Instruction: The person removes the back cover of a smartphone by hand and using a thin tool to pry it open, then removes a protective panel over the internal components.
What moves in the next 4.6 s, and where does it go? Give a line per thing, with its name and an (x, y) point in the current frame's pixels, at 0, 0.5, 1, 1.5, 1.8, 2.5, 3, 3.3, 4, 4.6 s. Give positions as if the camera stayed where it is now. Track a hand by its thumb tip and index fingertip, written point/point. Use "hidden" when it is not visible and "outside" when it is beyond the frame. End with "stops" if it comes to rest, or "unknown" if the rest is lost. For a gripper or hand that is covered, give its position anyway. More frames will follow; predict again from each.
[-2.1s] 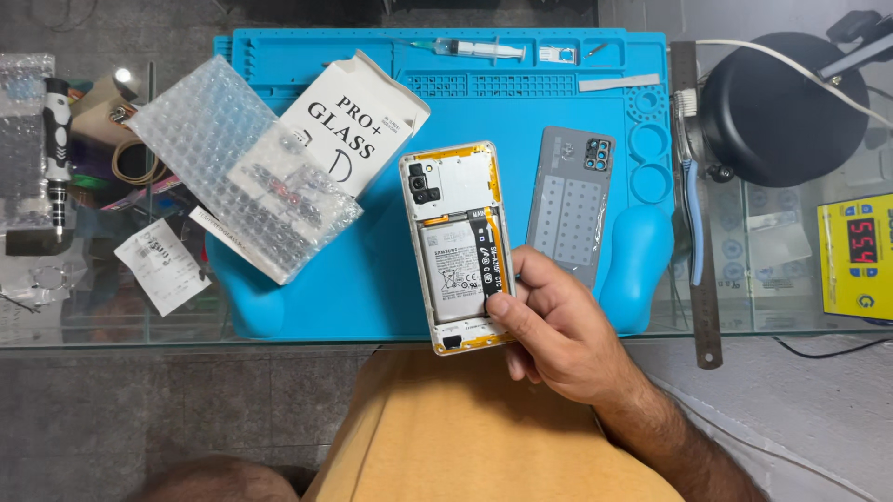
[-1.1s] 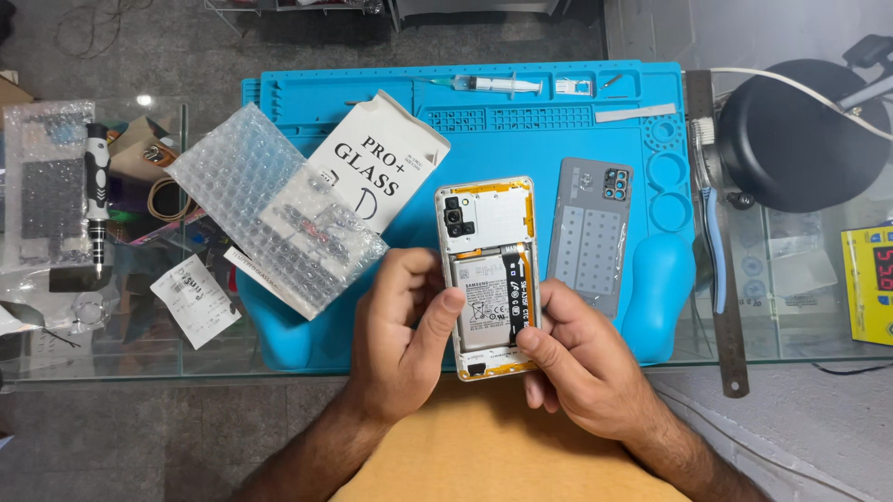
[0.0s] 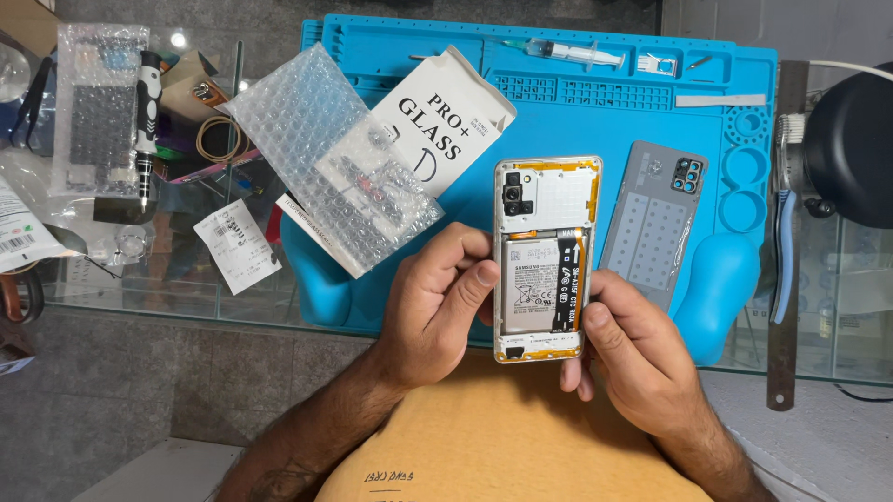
smartphone without back cover: (544, 259) (543, 259) (548, 256) (547, 257) (546, 262) (555, 297) (539, 309) (537, 315) (623, 312) (544, 311)
left hand: (491, 266)/(497, 276) (494, 267)/(497, 274) (498, 262)/(499, 270) (497, 264)/(499, 271) (496, 271)/(497, 277) (538, 329)/(558, 225) (519, 300)/(504, 274) (521, 316)/(510, 281) (560, 304)/(606, 306) (544, 327)/(510, 277)
right hand: (590, 311)/(552, 309) (591, 310)/(550, 305) (599, 311)/(555, 296) (596, 310)/(554, 306) (593, 311)/(553, 311) (583, 309)/(546, 308) (654, 356)/(545, 295) (631, 357)/(548, 294) (597, 311)/(619, 283) (645, 313)/(650, 302)

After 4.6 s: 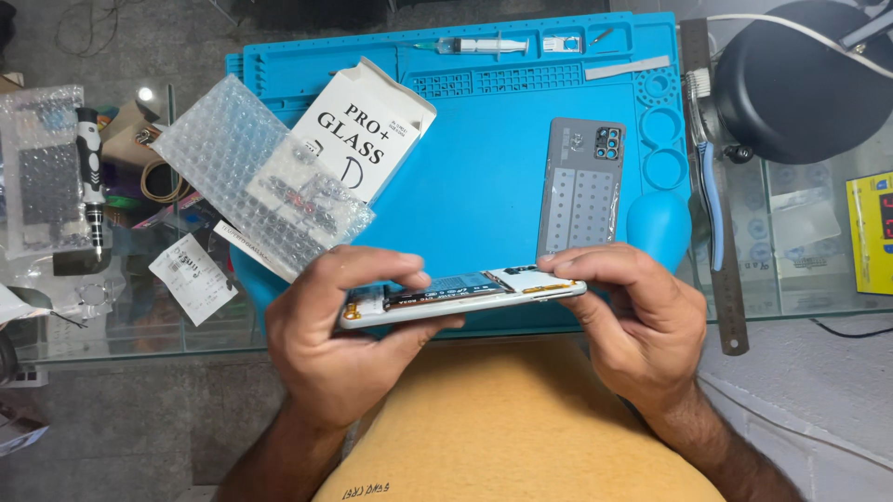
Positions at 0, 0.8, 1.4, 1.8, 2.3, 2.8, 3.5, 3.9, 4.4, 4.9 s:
smartphone without back cover: (460, 296) (406, 298) (405, 281) (413, 283) (420, 289) (430, 294) (442, 302) (450, 304) (456, 304) (464, 298)
left hand: (461, 311)/(413, 268) (430, 303)/(370, 278) (438, 286)/(393, 264) (449, 286)/(405, 265) (455, 291)/(420, 275) (461, 295)/(435, 277) (468, 303)/(448, 284) (468, 305)/(450, 286) (471, 305)/(454, 288) (484, 301)/(474, 312)
right hand: (561, 282)/(564, 271) (518, 296)/(502, 284) (519, 292)/(502, 281) (522, 293)/(508, 284) (517, 291)/(505, 286) (517, 293)/(503, 288) (517, 297)/(507, 289) (518, 298)/(508, 288) (523, 286)/(517, 288) (534, 278)/(518, 286)

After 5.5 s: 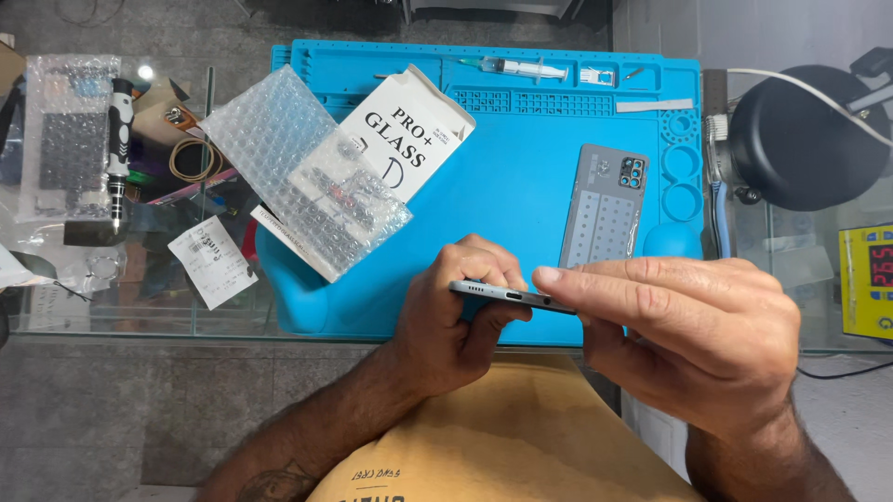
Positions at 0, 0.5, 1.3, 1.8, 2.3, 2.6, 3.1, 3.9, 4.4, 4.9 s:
smartphone without back cover: (513, 296) (525, 305) (534, 304) (530, 294) (542, 288) (466, 277) (454, 270) (458, 282) (461, 277) (456, 264)
left hand: (517, 302)/(513, 305) (515, 313)/(509, 298) (515, 311)/(509, 290) (519, 309)/(510, 286) (526, 307)/(515, 285) (497, 292)/(468, 274) (449, 272)/(440, 250) (497, 292)/(462, 272) (503, 292)/(466, 271) (490, 280)/(460, 259)
right hand: (592, 286)/(553, 290) (596, 296)/(561, 301) (611, 295)/(571, 304) (586, 291)/(573, 289) (668, 255)/(630, 240) (550, 313)/(539, 274) (545, 324)/(523, 296) (549, 316)/(537, 298) (555, 309)/(538, 292) (547, 303)/(531, 287)

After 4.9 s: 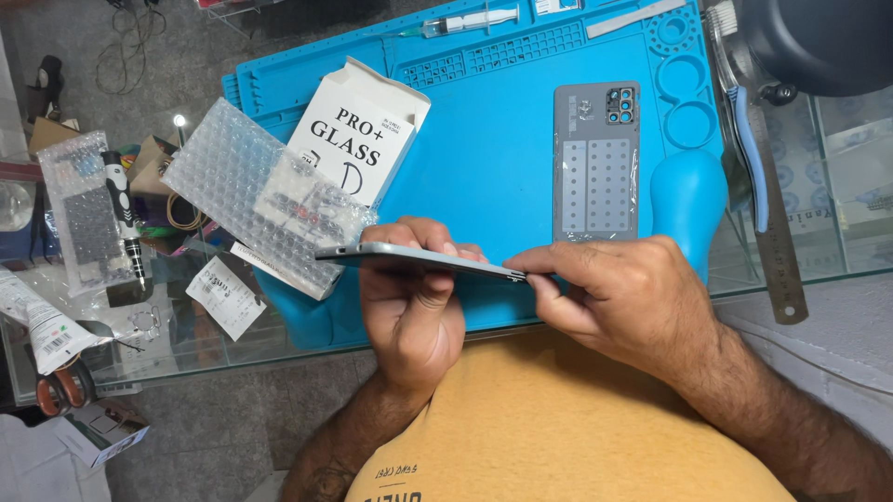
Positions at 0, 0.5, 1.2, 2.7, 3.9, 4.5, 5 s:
smartphone without back cover: (421, 261) (421, 257) (378, 260) (424, 249) (460, 295) (564, 242) (580, 203)
empty bubble wrap sleeve: (268, 195) (268, 195) (268, 195) (268, 195) (268, 195) (268, 198) (251, 202)
left hand: (448, 274)/(417, 257) (436, 268)/(413, 253) (372, 264)/(369, 250) (363, 266)/(427, 224) (465, 351)/(361, 342) (227, 188)/(120, 180) (168, 152)/(163, 124)
right hand: (539, 277)/(516, 264) (542, 281)/(520, 268) (504, 281)/(480, 271) (554, 283)/(531, 272) (481, 302)/(471, 270) (633, 227)/(623, 200) (667, 192)/(662, 160)

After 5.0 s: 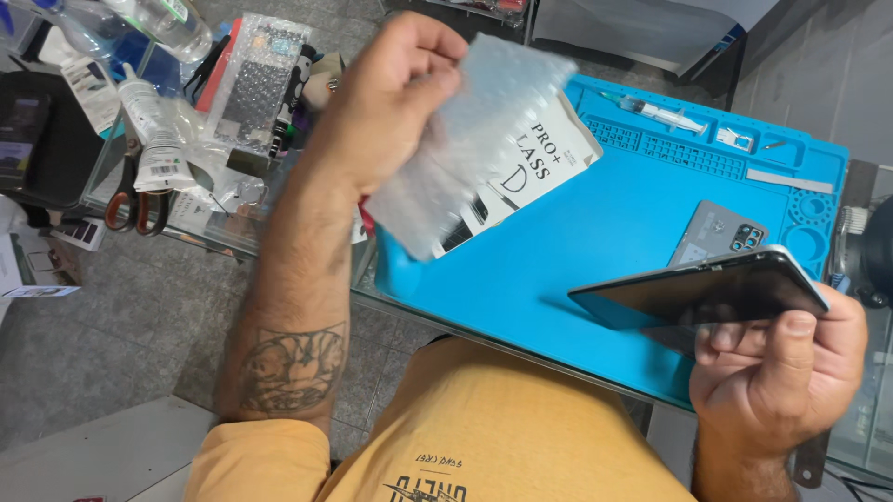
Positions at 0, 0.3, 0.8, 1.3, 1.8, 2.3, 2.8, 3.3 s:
empty bubble wrap sleeve: (465, 146) (16, 137) (176, 158) (382, 45) (371, 58) (368, 84) stops
left hand: (445, 75)/(452, 53) (1, 78)/(27, 41) (133, 111)/(121, 94) outside (339, 23)/(340, 7) (356, 68)/(353, 47) (320, 115)/(313, 103) (332, 172)/(309, 137)
right hand: (799, 317)/(789, 292) (785, 315)/(730, 335) (743, 344)/(756, 359) (761, 340)/(757, 344) (752, 342)/(777, 299) (761, 346)/(761, 322) (757, 346)/(774, 314) (761, 344)/(761, 346)

